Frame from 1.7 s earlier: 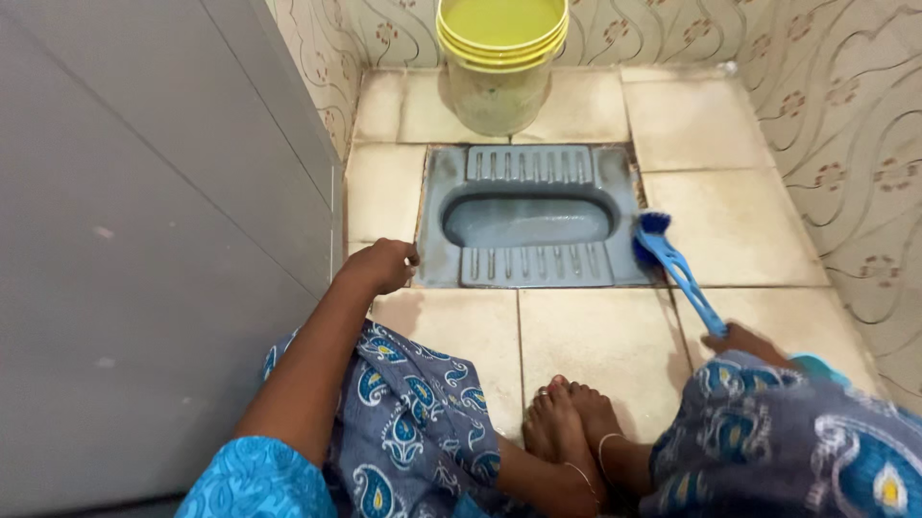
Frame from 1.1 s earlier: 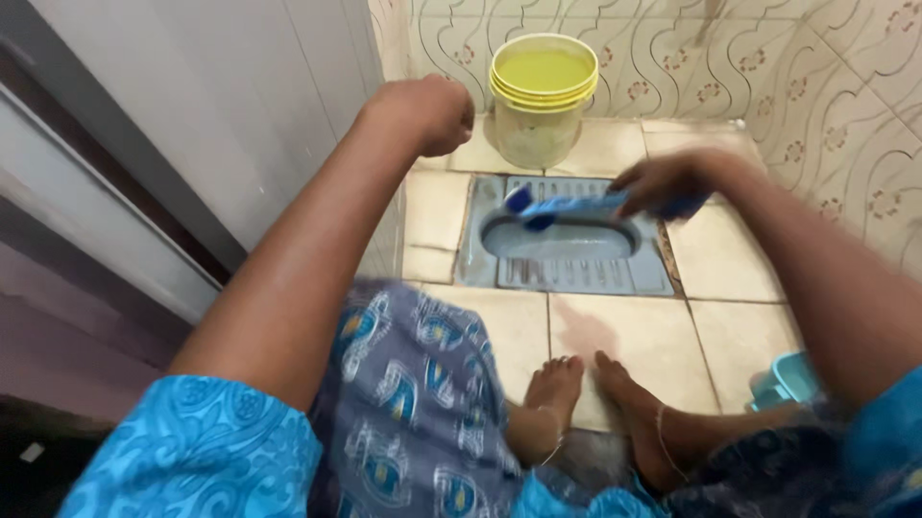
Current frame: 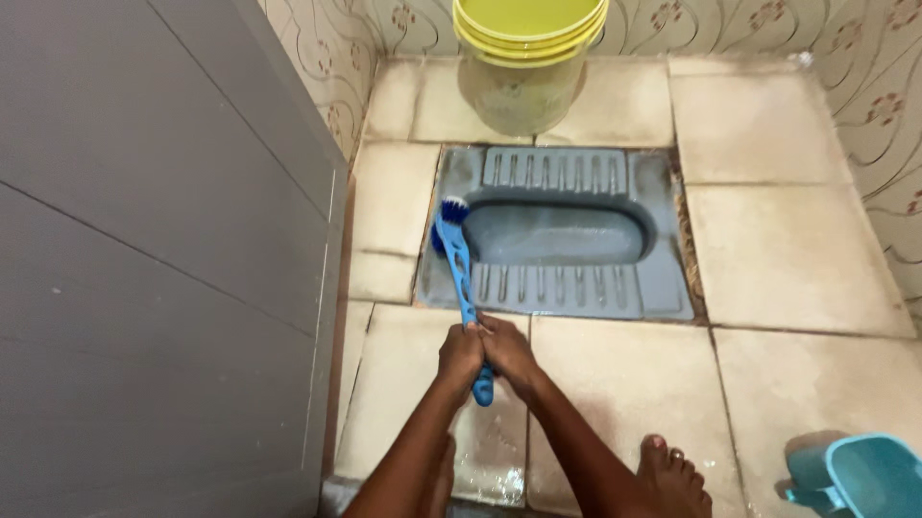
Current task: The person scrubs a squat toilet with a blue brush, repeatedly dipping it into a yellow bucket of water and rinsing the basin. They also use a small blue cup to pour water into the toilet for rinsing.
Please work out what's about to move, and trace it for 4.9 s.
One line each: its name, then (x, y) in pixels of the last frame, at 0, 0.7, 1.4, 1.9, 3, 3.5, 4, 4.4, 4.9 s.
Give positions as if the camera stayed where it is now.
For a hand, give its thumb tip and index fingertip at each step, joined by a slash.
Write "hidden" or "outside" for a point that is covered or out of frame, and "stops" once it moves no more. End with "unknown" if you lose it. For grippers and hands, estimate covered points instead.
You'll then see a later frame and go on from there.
blue toilet brush: (465, 298) (545, 360) (625, 367) (583, 333) (636, 360) (640, 351) (547, 364) (625, 360) (677, 344)
left hand: (474, 318)/(478, 331) (557, 432)/(550, 445) (620, 435)/(621, 457) (596, 384)/(603, 410) (590, 349)/(591, 351) (492, 274)/(498, 270) (446, 267)/(453, 265) stops
right hand: (473, 325)/(470, 315) (535, 355)/(536, 346) (609, 364)/(647, 345) (568, 317)/(596, 300) (623, 349)/(648, 317) (624, 346)/(640, 312) (556, 374)/(572, 335) (622, 362)/(644, 319) (655, 337)/(686, 316)

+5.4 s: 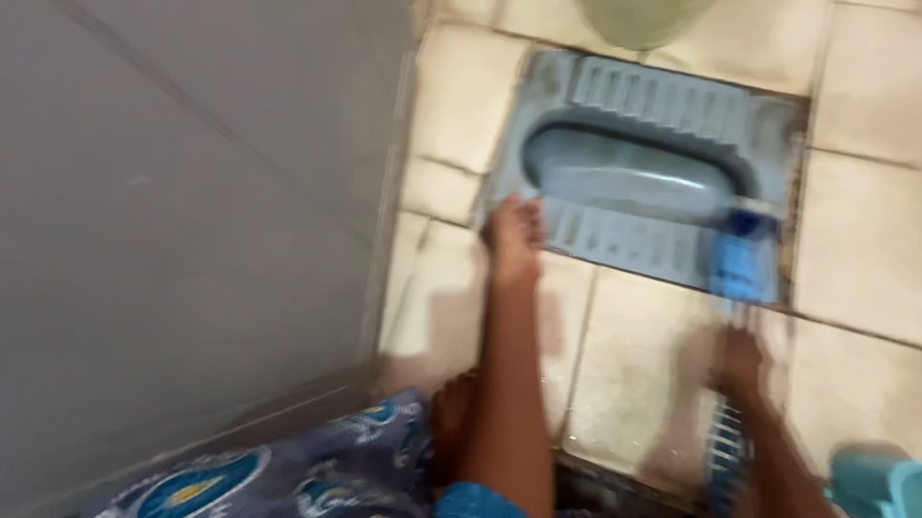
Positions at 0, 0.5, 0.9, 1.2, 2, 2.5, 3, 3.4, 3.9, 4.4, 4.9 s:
blue toilet brush: (738, 331) (576, 290) (629, 323) (580, 267) (516, 272) (545, 263) (535, 324) (521, 312) (507, 165) (516, 170) (537, 168)
left hand: (514, 203)/(519, 202) (492, 202)/(498, 198) (500, 222)/(501, 216) (454, 234)/(454, 227) (468, 218)/(456, 207) (540, 284)/(570, 305) (531, 333)/(548, 362) (520, 313)/(531, 341) (487, 169)/(482, 213) (492, 183)/(488, 227) (516, 182)/(511, 232)
right hand: (671, 319)/(706, 285) (568, 292)/(595, 254) (618, 327)/(648, 296) (557, 271)/(583, 236) (518, 304)/(533, 264) (527, 239)/(539, 217) (540, 331)/(532, 333) (549, 335)/(553, 322) (657, 307)/(649, 295) (698, 287)/(671, 282) (721, 286)/(690, 282)

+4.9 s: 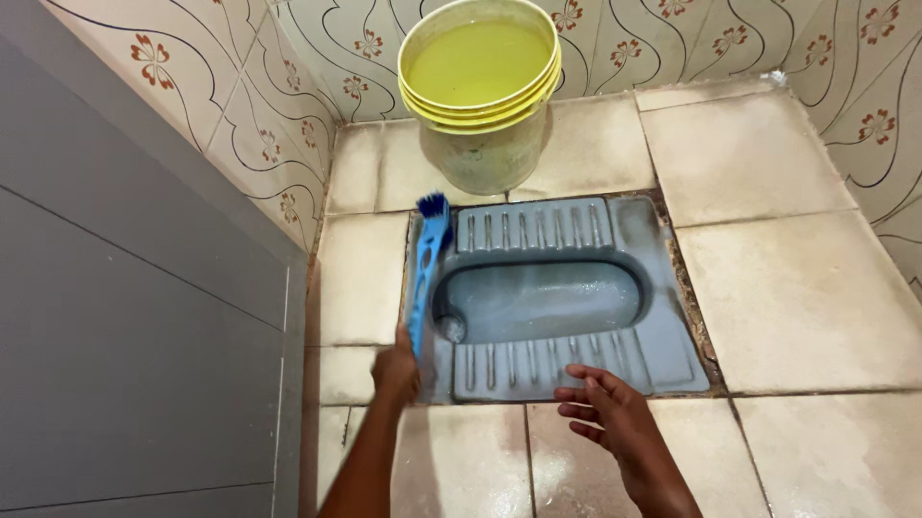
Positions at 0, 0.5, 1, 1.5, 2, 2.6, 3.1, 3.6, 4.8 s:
blue toilet brush: (418, 309) (376, 317) (559, 307) (421, 316) (495, 307) (624, 266) (641, 306) (677, 367) outside
left hand: (403, 328)/(416, 376) (385, 343)/(372, 347) (543, 342)/(528, 337) (436, 350)/(421, 351) (504, 352)/(490, 347) (448, 326)/(463, 290) (348, 344)/(364, 329) (339, 337)/(354, 325) (356, 398)/(373, 376)
right hand: (588, 372)/(570, 374) (614, 367)/(596, 357) (610, 361)/(587, 357) (654, 357)/(629, 347) (497, 348)/(510, 337) (629, 305)/(639, 277) (652, 337)/(662, 320) (685, 416)/(691, 400) outside

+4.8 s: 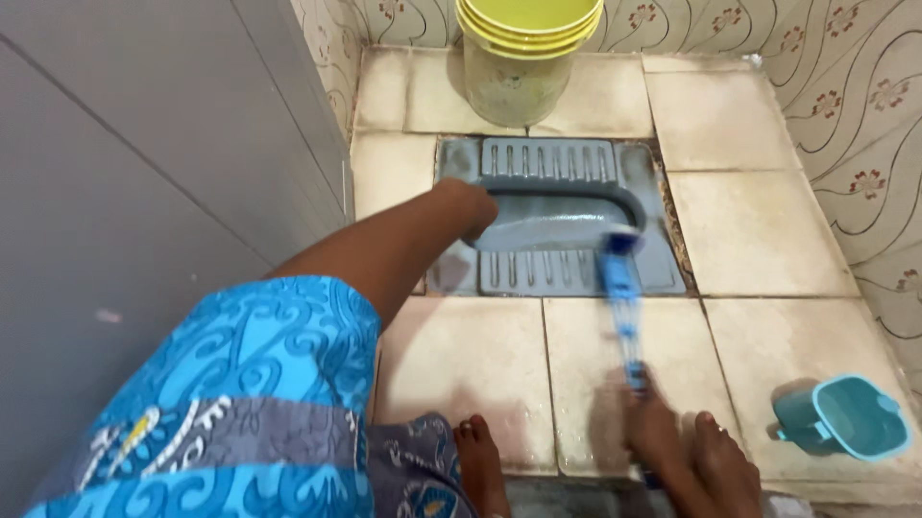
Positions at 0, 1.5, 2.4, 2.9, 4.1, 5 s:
blue toilet brush: (631, 353) (512, 258) (496, 196) (596, 196) (674, 188) (680, 317)
left hand: (464, 237)/(472, 226) (427, 229)/(430, 220) (407, 224)/(409, 219) (406, 221)/(408, 216) (416, 238)/(410, 231) (444, 239)/(449, 234)
right hand: (623, 382)/(636, 358) (524, 287)/(528, 258) (504, 224)/(507, 196) (583, 227)/(602, 203) (678, 221)/(685, 203) (672, 357)/(694, 330)

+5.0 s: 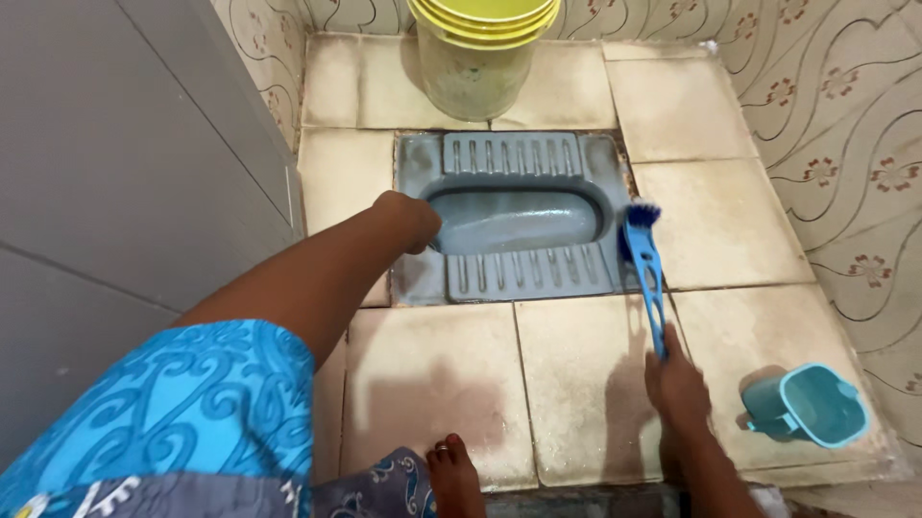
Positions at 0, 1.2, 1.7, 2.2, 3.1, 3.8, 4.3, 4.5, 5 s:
blue toilet brush: (655, 314) (665, 302) (562, 274) (517, 295) (494, 283) (487, 291) (464, 328) (452, 241) (448, 253)
left hand: (410, 244)/(415, 237) (422, 247)/(426, 240) (417, 263)/(416, 253) (420, 260)/(419, 252) (378, 241)/(385, 233) (374, 233)/(381, 227) (374, 235)/(380, 227) (371, 238)/(378, 229) (367, 232)/(371, 224)
right hand: (649, 355)/(669, 325) (663, 335)/(667, 315) (588, 297)/(581, 287) (544, 331)/(540, 308) (509, 315)/(512, 287) (495, 320)/(498, 297) (480, 332)/(489, 301) (457, 272)/(468, 240) (454, 295)/(461, 253)

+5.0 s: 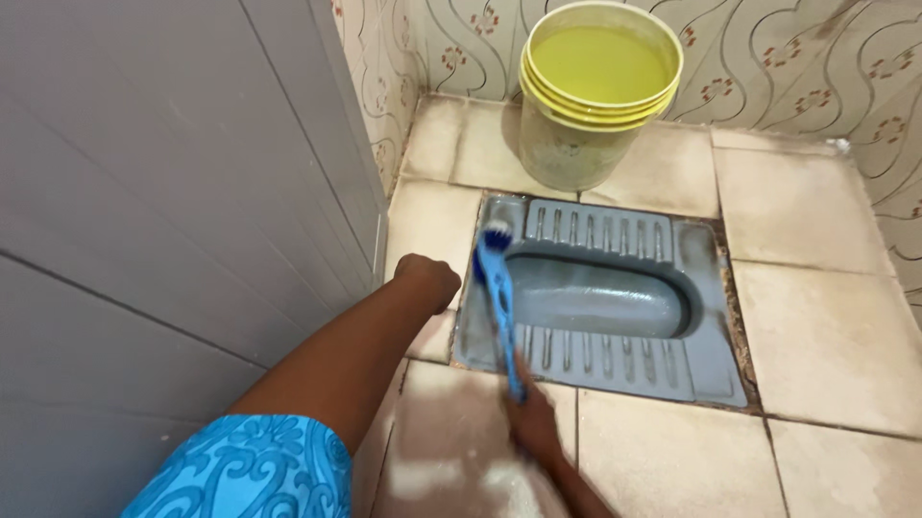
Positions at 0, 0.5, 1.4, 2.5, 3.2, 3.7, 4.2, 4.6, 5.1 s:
blue toilet brush: (507, 342) (676, 321) (718, 307) (733, 343) (707, 501) outside (562, 485) (525, 451) (514, 457)
left hand: (430, 307)/(436, 298) (439, 302)/(445, 291) (429, 305)/(434, 297) (435, 312)/(439, 308) (482, 337)/(489, 329) (487, 340)/(490, 333) (483, 347)/(486, 336) (466, 326)/(475, 312) (429, 305)/(432, 293)
right hand: (505, 389)/(520, 346) (662, 358)/(682, 326) (708, 345)/(725, 313) (733, 386)/(747, 352) outside/(718, 516) outside outside/(583, 494) outside/(546, 458) (530, 515)/(535, 449)

